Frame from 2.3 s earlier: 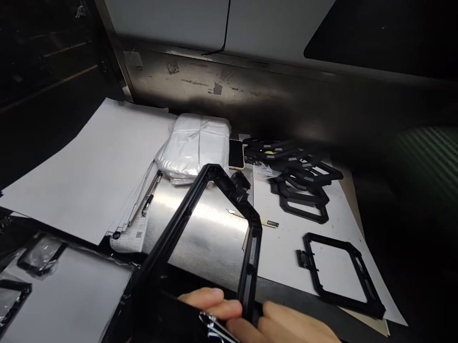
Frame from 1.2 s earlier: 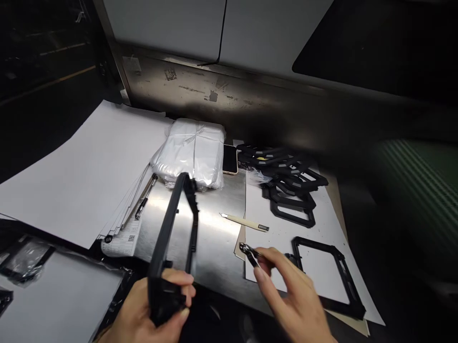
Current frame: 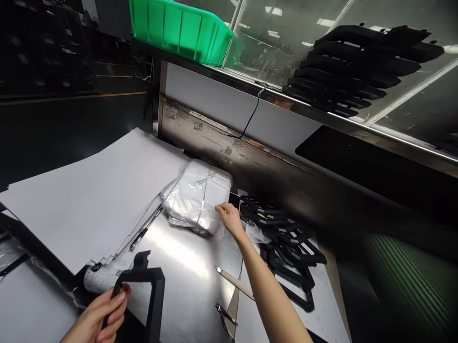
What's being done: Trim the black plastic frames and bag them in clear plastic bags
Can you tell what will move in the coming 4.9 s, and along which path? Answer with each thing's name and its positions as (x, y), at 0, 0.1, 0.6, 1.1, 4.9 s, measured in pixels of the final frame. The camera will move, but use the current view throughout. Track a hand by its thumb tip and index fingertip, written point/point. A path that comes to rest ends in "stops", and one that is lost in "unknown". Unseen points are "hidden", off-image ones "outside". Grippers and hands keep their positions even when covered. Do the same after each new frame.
black plastic frame: (136, 305) (132, 304) (133, 312) outside hidden
clear plastic bag: (204, 205) (208, 213) (197, 227) (198, 309) hidden
left hand: (126, 288)/(127, 294) (129, 287)/(128, 296) (144, 286)/(143, 295) (181, 303)/(172, 311) outside
right hand: (216, 207)/(217, 211) (224, 210)/(223, 217) (212, 239)/(216, 245) (209, 308)/(211, 332) outside

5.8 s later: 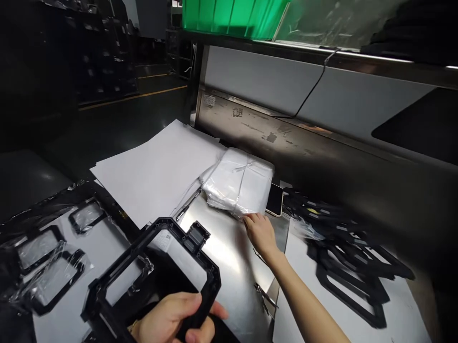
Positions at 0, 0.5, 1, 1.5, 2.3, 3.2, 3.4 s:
black plastic frame: (152, 286) (158, 290) (150, 295) (138, 302) (135, 293) (174, 337) outside
clear plastic bag: (240, 195) (240, 202) (224, 262) (224, 290) (249, 281) (192, 310) (182, 320)
left hand: (204, 292)/(226, 315) (198, 288)/(216, 296) (196, 278)/(197, 304) (198, 300)/(185, 309) (182, 283)/(181, 288) (158, 302)/(152, 302) (140, 296)/(130, 311)
right hand: (244, 220)/(241, 221) (247, 223)/(250, 228) (200, 309)/(214, 320) (252, 290)/(251, 287) (275, 251)/(283, 270) outside outside

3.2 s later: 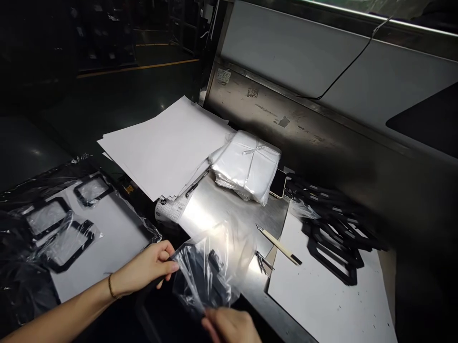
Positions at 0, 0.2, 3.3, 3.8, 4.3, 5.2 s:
black plastic frame: (197, 286) (170, 295) hidden hidden hidden hidden
black plastic frame: hidden hidden hidden (353, 200) (314, 287) (266, 268)
clear plastic bag: (211, 267) (202, 274) hidden hidden hidden hidden
left hand: (180, 260)/(174, 260) (163, 256)/(154, 267) unknown
right hand: (203, 316)/(198, 322) (165, 319)/(156, 312) (292, 191)/(291, 187) (343, 176)/(341, 173) (408, 312)/(398, 309) (264, 317)/(252, 295)

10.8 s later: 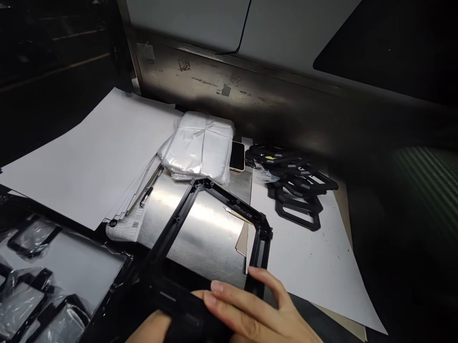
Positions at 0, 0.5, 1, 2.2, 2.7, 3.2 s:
black plastic frame: hidden (221, 275) (220, 305) hidden hidden (173, 234)
metal nail clippers: hidden (261, 273) (260, 293) hidden hidden (237, 288)

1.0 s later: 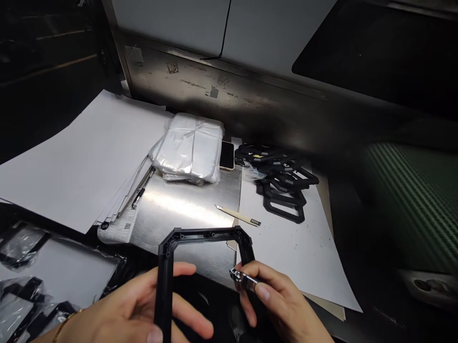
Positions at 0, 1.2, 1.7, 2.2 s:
black plastic frame: (205, 291) hidden hidden (163, 230)
metal nail clippers: (243, 278) hidden hidden (221, 275)

